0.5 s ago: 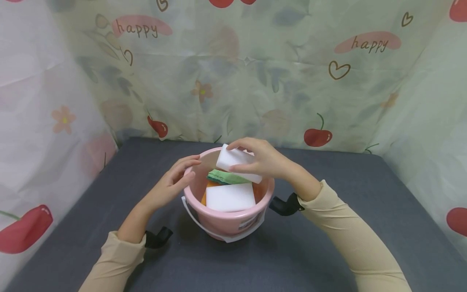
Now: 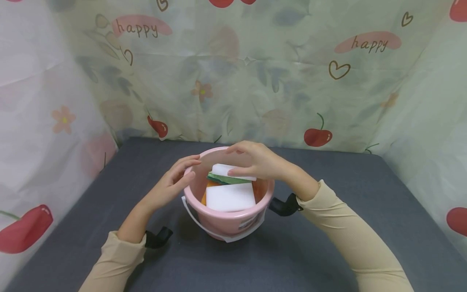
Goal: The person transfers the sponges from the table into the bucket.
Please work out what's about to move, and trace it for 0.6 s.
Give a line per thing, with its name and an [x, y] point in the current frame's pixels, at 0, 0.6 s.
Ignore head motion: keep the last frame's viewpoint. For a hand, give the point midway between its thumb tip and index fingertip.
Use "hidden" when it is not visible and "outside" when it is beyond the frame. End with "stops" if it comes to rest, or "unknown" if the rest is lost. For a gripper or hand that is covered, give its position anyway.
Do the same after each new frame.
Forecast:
right hand: [229, 162] [249, 158]

